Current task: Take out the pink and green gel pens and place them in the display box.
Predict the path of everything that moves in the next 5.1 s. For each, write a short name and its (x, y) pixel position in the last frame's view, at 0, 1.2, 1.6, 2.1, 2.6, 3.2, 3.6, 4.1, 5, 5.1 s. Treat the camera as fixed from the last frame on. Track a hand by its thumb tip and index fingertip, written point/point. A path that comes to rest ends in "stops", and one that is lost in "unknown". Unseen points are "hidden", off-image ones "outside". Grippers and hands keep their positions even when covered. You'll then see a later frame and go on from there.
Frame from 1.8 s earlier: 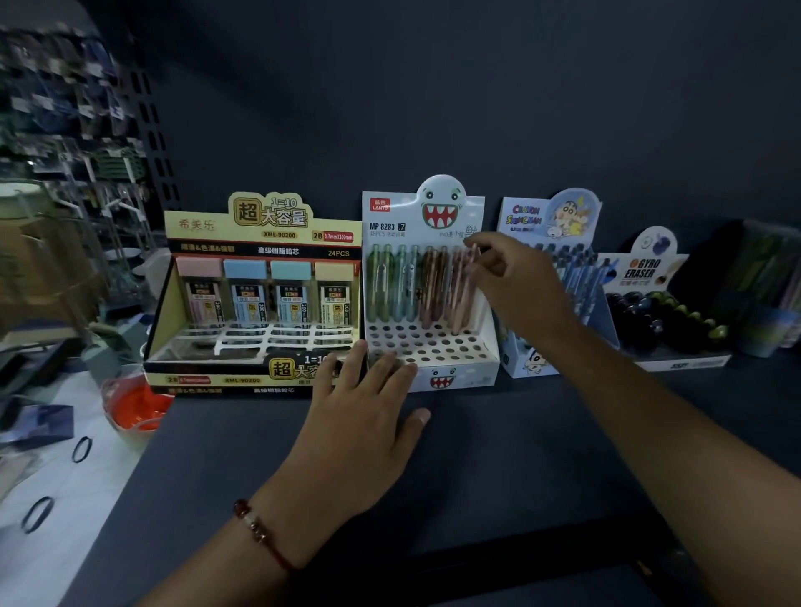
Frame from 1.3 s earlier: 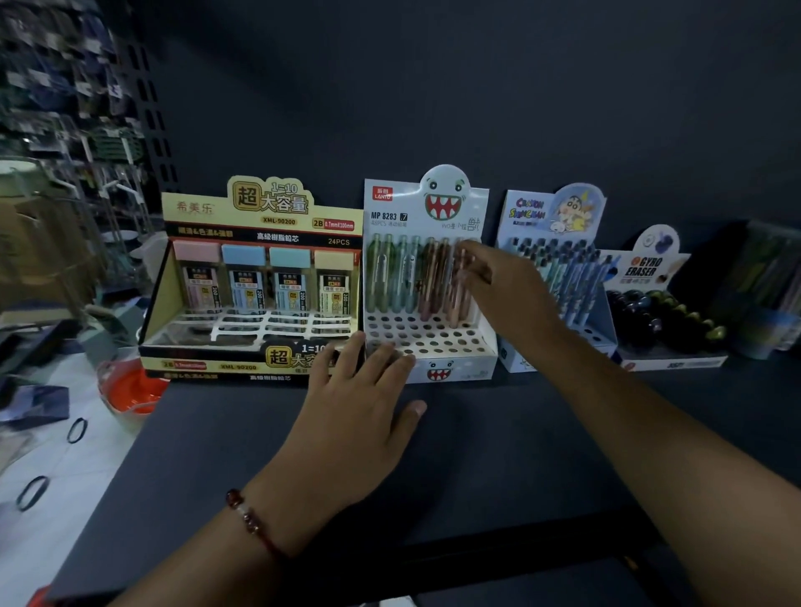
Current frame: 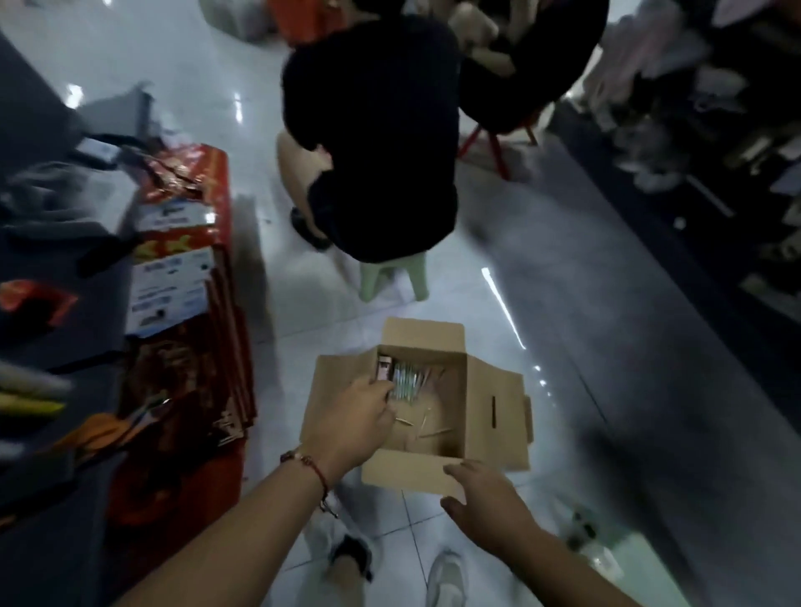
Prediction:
green gel pen: (402, 421) (402, 421) (402, 421) (402, 421) (396, 402) (383, 347) (387, 325) (108, 404) hidden hidden
green gel pen: (434, 433) (439, 410) (415, 387) (381, 355) (377, 371) (350, 324) (295, 250) outside hidden hidden
pink gel pen: (424, 419) (424, 406) (409, 378) (373, 378) (369, 381) (362, 347) (265, 257) outside hidden hidden
left hand: (394, 401)/(396, 391) (380, 411)/(379, 389) (409, 379)/(405, 378) (387, 352)/(389, 357) (384, 361)/(388, 363) (358, 328)/(364, 332) (293, 257)/(294, 270) outside unknown
right hand: (439, 493)/(441, 460) (424, 423)/(426, 423) (409, 392)/(411, 395) (396, 394)/(395, 394) (394, 413)/(395, 412) (372, 351)/(366, 350) (384, 315)/(370, 295) (73, 381)/(109, 433) unknown

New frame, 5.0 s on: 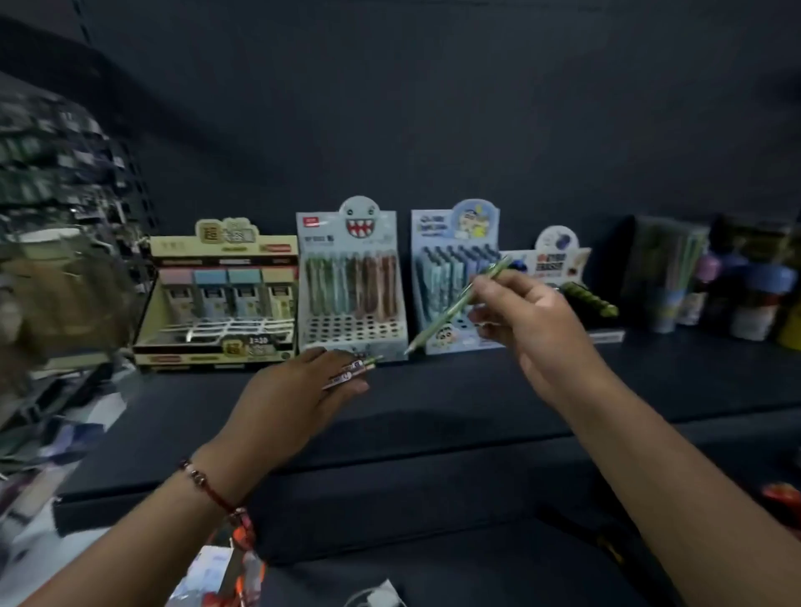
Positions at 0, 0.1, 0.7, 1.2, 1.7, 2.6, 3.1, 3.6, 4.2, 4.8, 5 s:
green gel pen: (458, 305) (431, 270) (320, 286) (307, 288) (293, 282) (293, 282) hidden hidden hidden hidden hidden
green gel pen: (359, 367) (345, 357) (328, 361) (324, 353) (334, 362) (384, 286) (322, 282) (322, 286) stops
pink gel pen: (344, 377) (329, 367) (316, 370) (310, 364) (328, 369) (334, 353) (332, 359) (331, 358) (315, 349) (352, 360) (401, 332)
left hand: (363, 387)/(357, 363) (341, 375)/(339, 358) (325, 372)/(328, 354) (324, 362)/(326, 346) (334, 370)/(348, 352) (322, 356)/(340, 336) (319, 362)/(338, 343) (319, 358)/(337, 340) (313, 356)/(319, 341) (338, 375)/(340, 364) (328, 369)/(339, 347)
right hand: (474, 282)/(476, 295) (451, 254)/(450, 263) (319, 275)/(325, 278) (304, 281)/(314, 286) (345, 357)/(334, 351) (391, 248)/(389, 252) (315, 258)/(320, 253) (312, 272)/(325, 264) (314, 285)/(321, 272) (375, 350)/(370, 340) (430, 313)/(426, 302)

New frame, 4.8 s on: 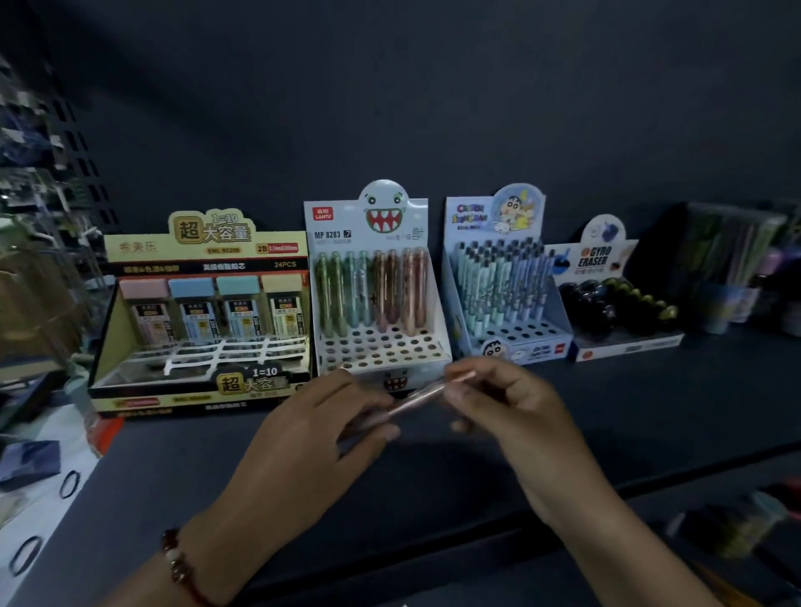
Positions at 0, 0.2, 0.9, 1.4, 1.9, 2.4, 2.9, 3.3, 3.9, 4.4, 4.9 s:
pink gel pen: (411, 402) (473, 361) (438, 292) (428, 284) (422, 295) (421, 295) hidden hidden hidden hidden hidden
left hand: (397, 426)/(392, 406) (378, 415)/(382, 379) (376, 422)/(375, 368) (375, 419)/(373, 375) (370, 426)/(365, 393) (372, 427)/(372, 396) outside unknown
right hand: (445, 389)/(440, 378) (510, 334)/(505, 321) (445, 264)/(439, 248) (433, 255)/(426, 237) (422, 275)/(418, 254) (421, 278)/(425, 243) outside unknown

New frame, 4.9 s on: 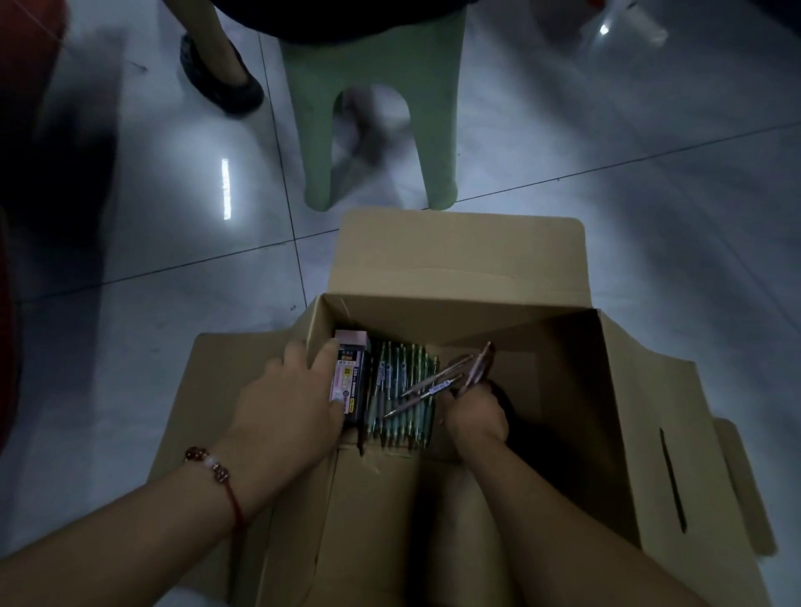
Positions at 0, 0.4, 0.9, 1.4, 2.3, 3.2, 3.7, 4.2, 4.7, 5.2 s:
pink gel pen: hidden hidden (471, 406) (439, 437) hidden hidden hidden hidden hidden hidden
pink gel pen: (423, 397) (449, 374) (335, 311) (324, 359) hidden hidden hidden hidden hidden hidden
pink gel pen: (438, 375) (440, 374) (343, 330) (337, 341) hidden hidden hidden hidden hidden hidden
brownish-pink gel pen: (481, 367) (457, 370) (351, 306) (346, 345) hidden hidden hidden hidden hidden hidden
left hand: (346, 388)/(335, 325) (399, 348)/(394, 325) (368, 300)/(372, 318) (358, 328)/(371, 340) unknown
right hand: (446, 391)/(468, 400) (421, 390)/(413, 409) (376, 413)/(382, 417) (455, 446)/(446, 429) unknown

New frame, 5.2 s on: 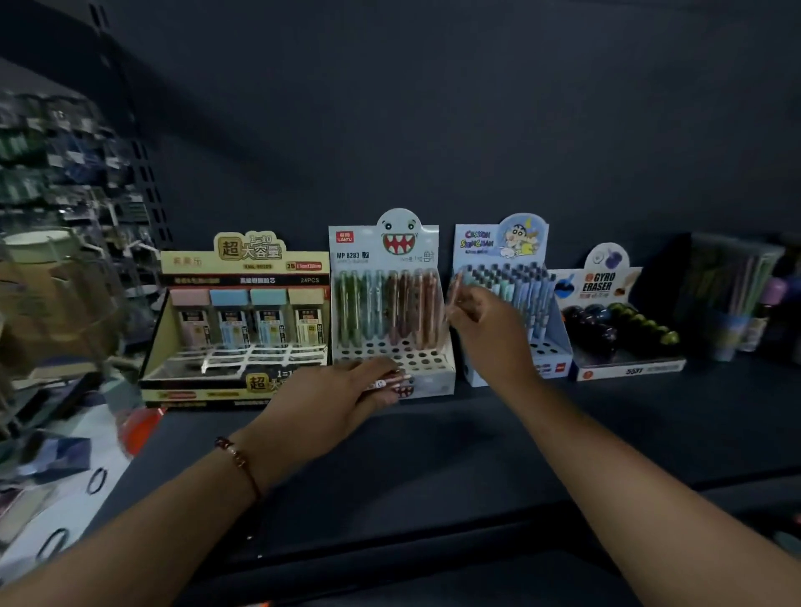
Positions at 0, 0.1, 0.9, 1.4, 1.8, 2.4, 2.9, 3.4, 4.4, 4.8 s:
pink gel pen: (449, 308) (439, 308) (419, 309) (419, 309) (419, 309) hidden hidden hidden hidden hidden
pink gel pen: (388, 382) (378, 383) (355, 354) (380, 365) (450, 346) (418, 316) (417, 317) (402, 312) hidden hidden
pink gel pen: (389, 378) (382, 380) (369, 353) (387, 365) (387, 372) (411, 414) (406, 398) (408, 402) (456, 325) (449, 315)
brownish-pink gel pen: (393, 387) (385, 387) (358, 363) (376, 377) (368, 380) (402, 403) (396, 388) (396, 397) (355, 385) (358, 389)
left hand: (397, 392)/(399, 354) (390, 393)/(394, 354) (373, 362)/(383, 341) (391, 380)/(410, 335) (375, 376)/(395, 354) (404, 413)/(421, 369) (396, 400)/(412, 359) (407, 418)/(425, 370) (348, 390)/(369, 368) (352, 389)/(375, 369)
right hand: (451, 305)/(453, 293) (446, 301)/(447, 289) (427, 323)/(435, 313) (404, 374)/(394, 377) (487, 311)/(477, 306) (431, 298)/(432, 287) (422, 299)/(427, 306) (409, 396)/(394, 397) (495, 304)/(487, 296) (458, 291)/(453, 279)

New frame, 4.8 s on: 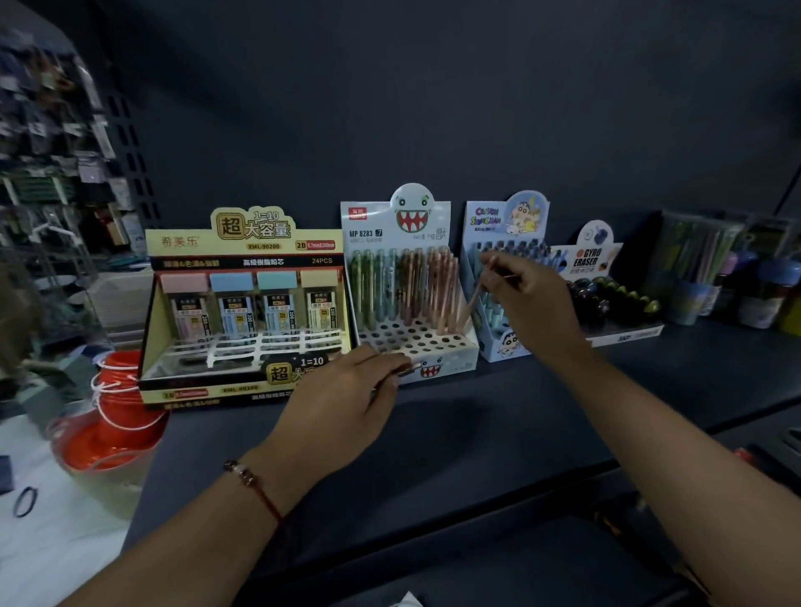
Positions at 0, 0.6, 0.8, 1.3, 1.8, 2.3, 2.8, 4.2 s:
pink gel pen: (476, 294) (463, 302) (461, 300) (459, 301) (459, 301) (459, 301) (459, 301) hidden
brownish-pink gel pen: (399, 373) (392, 374) (393, 375) (397, 365) (484, 348) (462, 265) (423, 288) (424, 292)
left hand: (395, 374)/(412, 352) (395, 374)/(412, 354) (396, 374)/(414, 354) (403, 369)/(414, 346) (422, 392)/(423, 365) (418, 413)/(421, 358) (410, 405)/(403, 368) (431, 406)/(423, 365)
right hand: (489, 270)/(480, 258) (471, 278)/(461, 263) (466, 279)/(465, 267) (462, 316)/(462, 295) (533, 329)/(527, 319) (493, 240)/(486, 229) (433, 265)/(425, 255) (429, 274)/(433, 238)

